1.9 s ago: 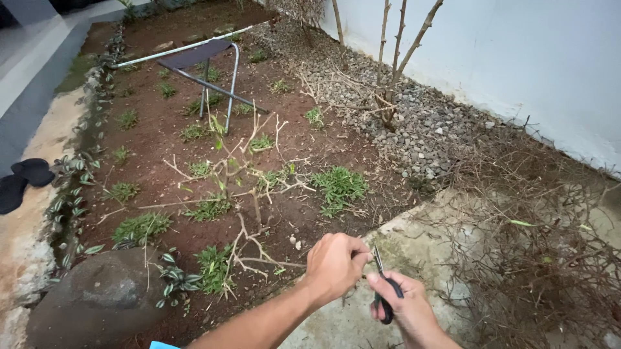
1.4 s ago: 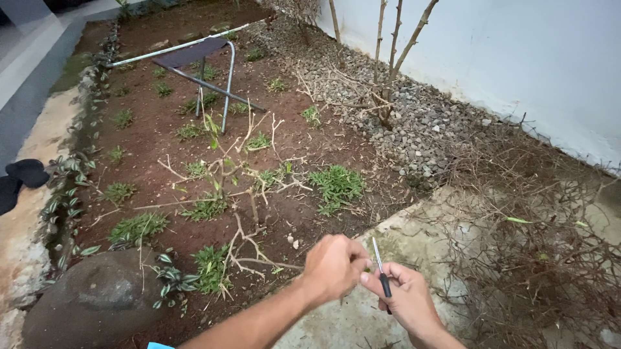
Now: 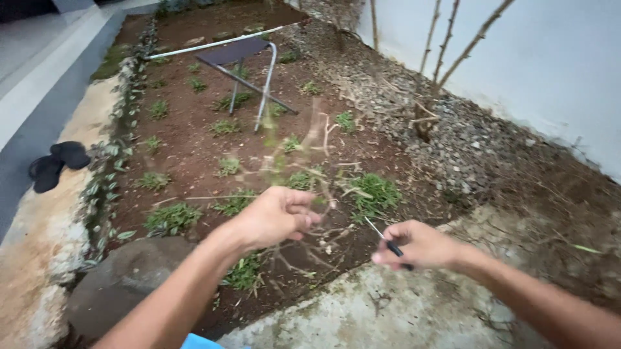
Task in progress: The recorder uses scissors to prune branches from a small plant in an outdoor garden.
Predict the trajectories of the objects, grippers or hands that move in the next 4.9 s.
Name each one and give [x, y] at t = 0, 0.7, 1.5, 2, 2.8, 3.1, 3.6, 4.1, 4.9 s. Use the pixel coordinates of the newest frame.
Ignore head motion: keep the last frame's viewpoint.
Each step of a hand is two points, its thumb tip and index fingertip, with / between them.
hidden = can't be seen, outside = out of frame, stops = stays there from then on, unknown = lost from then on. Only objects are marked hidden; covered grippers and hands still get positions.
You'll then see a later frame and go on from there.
black-handled scissors: [387, 241] [357, 258] [332, 271] [333, 265] [430, 250] [400, 237] [432, 250] [416, 264] [420, 245]
left hand: [306, 221]/[313, 193] [342, 213]/[345, 198] [331, 215]/[343, 205] [326, 218]/[342, 205] [335, 221]/[340, 223] [343, 247]/[348, 211] [387, 276]/[385, 243] [388, 270]/[386, 244] [387, 251]/[380, 227]
right hand: [374, 258]/[383, 260] [357, 254]/[354, 244] [333, 280]/[323, 269] [340, 259]/[330, 254] [415, 268]/[427, 256] [391, 262]/[390, 244] [421, 272]/[429, 267] [406, 289]/[412, 275] [402, 263]/[409, 257]

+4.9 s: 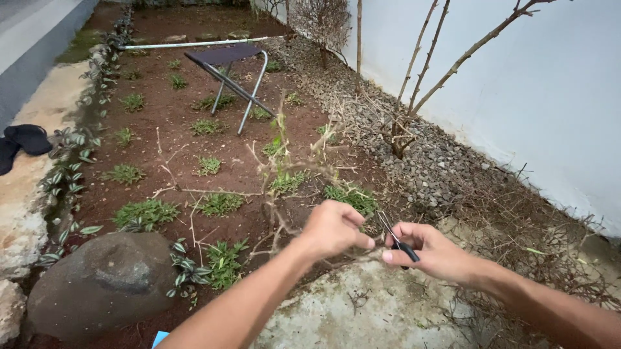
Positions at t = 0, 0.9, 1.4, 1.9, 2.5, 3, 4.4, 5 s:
black-handled scissors: [398, 241] [373, 222] [373, 221] [372, 223] [373, 223] [372, 221] [376, 230] [371, 226]
left hand: [370, 246]/[363, 225] [311, 205]/[321, 191] [298, 215]/[314, 190] [347, 231]/[339, 215] [349, 228]/[344, 219] [350, 244]/[339, 202] [355, 224]/[341, 205] [352, 214]/[352, 212]
right hand: [383, 256]/[387, 253] [368, 246]/[371, 238] [366, 245]/[368, 236] [364, 246]/[367, 237] [366, 245]/[368, 237] [365, 243]/[368, 235] [360, 251]/[372, 239] [358, 249]/[380, 240]

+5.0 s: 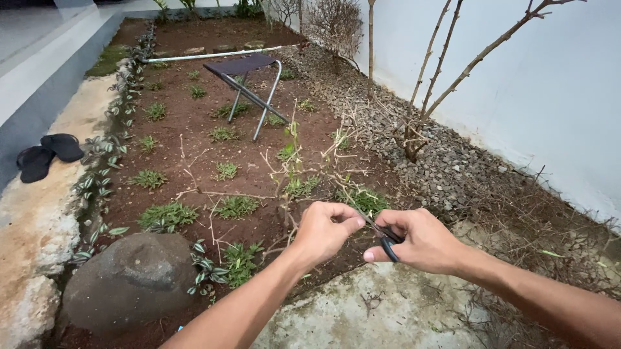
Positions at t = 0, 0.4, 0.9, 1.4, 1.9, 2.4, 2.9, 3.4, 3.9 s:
black-handled scissors: [381, 234] [385, 238] [384, 242] [380, 244] [379, 248] [380, 239] [466, 281] [427, 245] [383, 232]
left hand: [361, 222]/[362, 220] [360, 226]/[360, 225] [360, 232]/[359, 231] [358, 234]/[356, 232] [355, 235]/[354, 233] [366, 247]/[366, 244] [363, 262]/[350, 207] [366, 247]/[364, 217] [365, 240]/[358, 212]
right hand: [367, 257]/[391, 248] [374, 264]/[394, 257] [372, 265]/[390, 258] [367, 269]/[391, 259] [368, 268]/[376, 269] [365, 260]/[377, 258] [463, 296]/[476, 281] [431, 268]/[443, 259] [368, 258]/[387, 248]

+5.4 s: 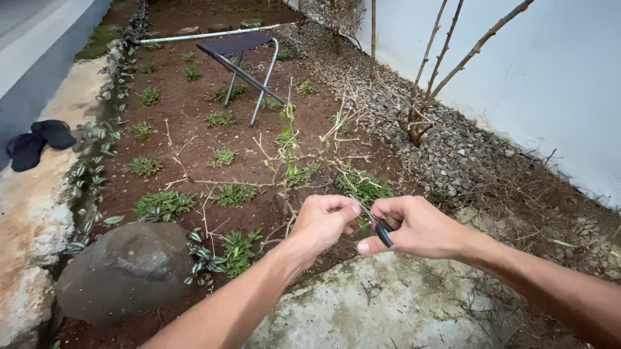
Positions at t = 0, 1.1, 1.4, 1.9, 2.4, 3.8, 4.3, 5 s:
black-handled scissors: [376, 222] [384, 225] [382, 226] [378, 226] [376, 219] [372, 214] [372, 216] [369, 210]
left hand: [358, 208]/[362, 209] [349, 213]/[351, 213] [346, 209]/[348, 211] [353, 212]/[356, 214] [342, 213]/[354, 192] [350, 206]/[350, 215] [350, 210]/[350, 217] [346, 206]/[348, 211]
right hand: [362, 250]/[387, 240] [374, 245]/[386, 246] [368, 238]/[379, 245] [363, 251]/[394, 248] [366, 249]/[391, 237] [360, 244]/[379, 217] [362, 242]/[385, 223] [361, 234]/[379, 213]

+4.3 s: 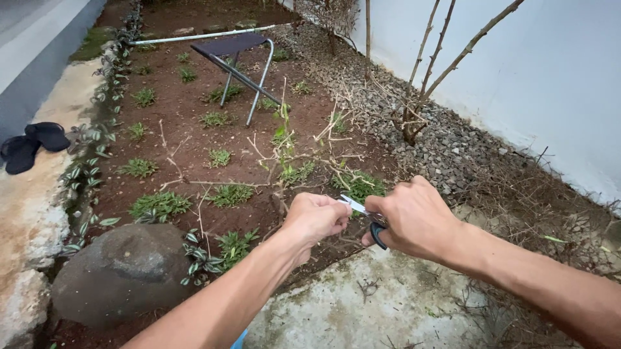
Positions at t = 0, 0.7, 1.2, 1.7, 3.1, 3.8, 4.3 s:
black-handled scissors: [370, 216] [367, 211] [409, 184] [446, 175] [367, 215] stops
left hand: [348, 210]/[348, 217] [343, 206]/[346, 211] [393, 233]/[395, 237] [474, 293]/[472, 296] [336, 207]/[339, 208] [338, 214]/[339, 218] [335, 214]/[339, 216]
right hand: [359, 242]/[383, 223] [359, 234]/[376, 214] [401, 216]/[430, 207] [435, 206]/[464, 194] [358, 243]/[372, 228] [360, 247]/[372, 238] [360, 249]/[370, 235]

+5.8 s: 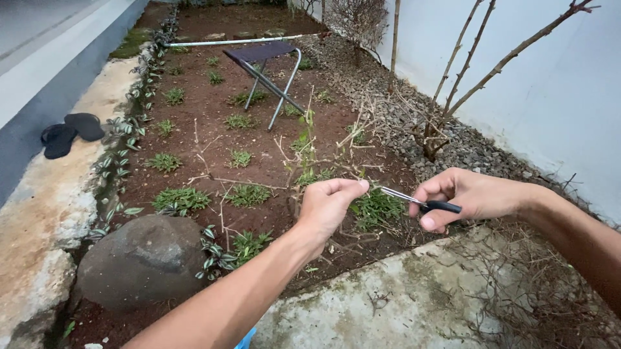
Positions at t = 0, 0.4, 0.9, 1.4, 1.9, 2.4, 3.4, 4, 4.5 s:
black-handled scissors: [419, 202] [426, 196] [420, 176] [411, 178] [406, 176] [408, 165] [402, 147] stops
left hand: [364, 187]/[365, 189] [360, 182]/[363, 189] [328, 136]/[331, 124] [347, 147]/[346, 153] [346, 147]/[347, 150] [345, 149]/[346, 158] [358, 162]/[359, 152] [356, 156]/[359, 157] [350, 153]/[350, 149]
right hand: [422, 225]/[412, 223] [424, 218]/[417, 218] [416, 196]/[412, 198] [406, 196]/[403, 198] [400, 194]/[397, 195] [399, 183]/[398, 178] [389, 164]/[388, 157] stops

